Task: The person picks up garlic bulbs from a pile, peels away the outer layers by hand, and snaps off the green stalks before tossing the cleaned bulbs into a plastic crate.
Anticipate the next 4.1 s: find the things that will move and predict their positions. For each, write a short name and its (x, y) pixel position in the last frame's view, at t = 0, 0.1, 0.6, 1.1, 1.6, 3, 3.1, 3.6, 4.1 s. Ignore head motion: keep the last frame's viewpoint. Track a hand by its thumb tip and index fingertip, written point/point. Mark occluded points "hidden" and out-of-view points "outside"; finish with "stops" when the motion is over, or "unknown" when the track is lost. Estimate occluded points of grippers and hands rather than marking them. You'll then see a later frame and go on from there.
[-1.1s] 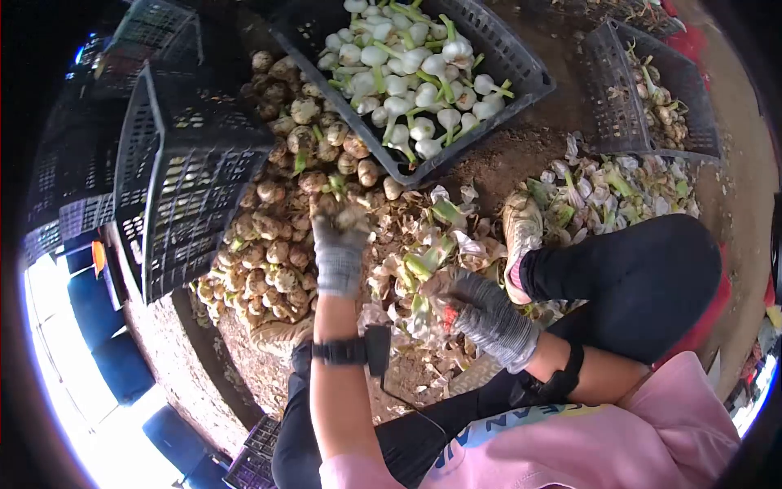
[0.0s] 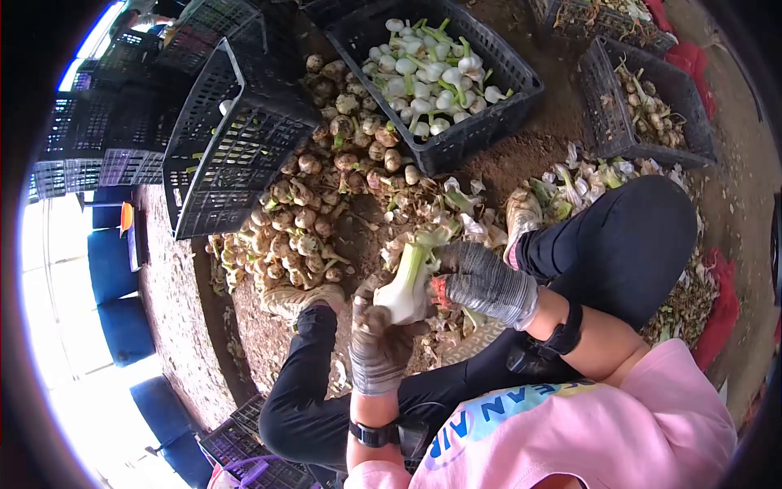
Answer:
garlic bulb with green stalk: (402, 297) (403, 295) (397, 282) (390, 293) (409, 297) hidden hidden hidden hidden
garlic bulb with green stalk: hidden hidden (397, 310) hidden hidden (377, 283) (392, 281) (391, 281) (400, 211)
left hand: (377, 319)/(385, 275) (372, 304)/(397, 271) (387, 299)/(383, 270) (421, 304)/(379, 271) (422, 310)/(397, 279) (347, 300)/(367, 271) (354, 294)/(378, 273) (372, 288)/(373, 276) (386, 209)/(386, 196)
right hand: (434, 287)/(422, 267) (436, 283)/(425, 262) (465, 243)/(449, 242) (433, 277)/(420, 252) (433, 284)/(426, 276) (419, 292)/(395, 251) (422, 292)/(399, 262) (424, 275)/(416, 243) (465, 189)/(454, 188)

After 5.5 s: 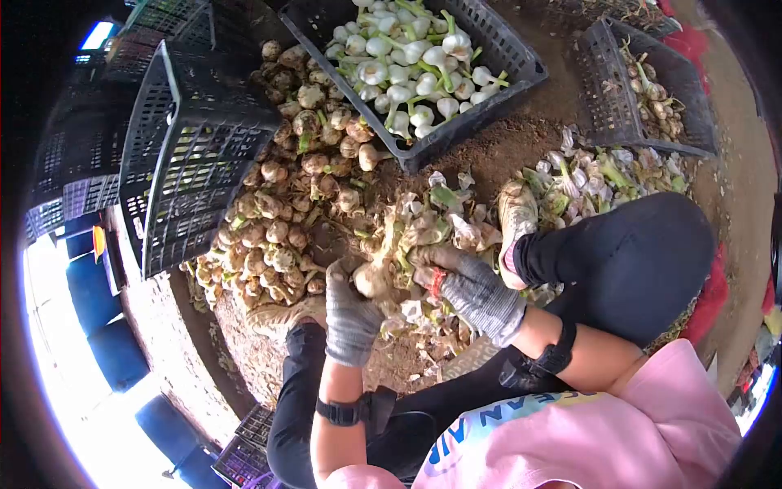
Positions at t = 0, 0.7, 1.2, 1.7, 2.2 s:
garlic bulb with green stalk: (371, 280) (400, 366) (399, 354) (382, 356) (403, 352)
unpeeled brown garlic bulb: hidden (413, 398) (402, 399) (390, 400) hidden
left hand: (337, 267)/(357, 258) (400, 375)/(377, 342) (360, 346)/(384, 321) (383, 375)/(355, 325) (408, 375)/(375, 337)
right hand: (428, 281)/(415, 265) (433, 360)/(440, 356) (447, 321)/(429, 318) (441, 299)/(430, 273) (433, 350)/(427, 323)

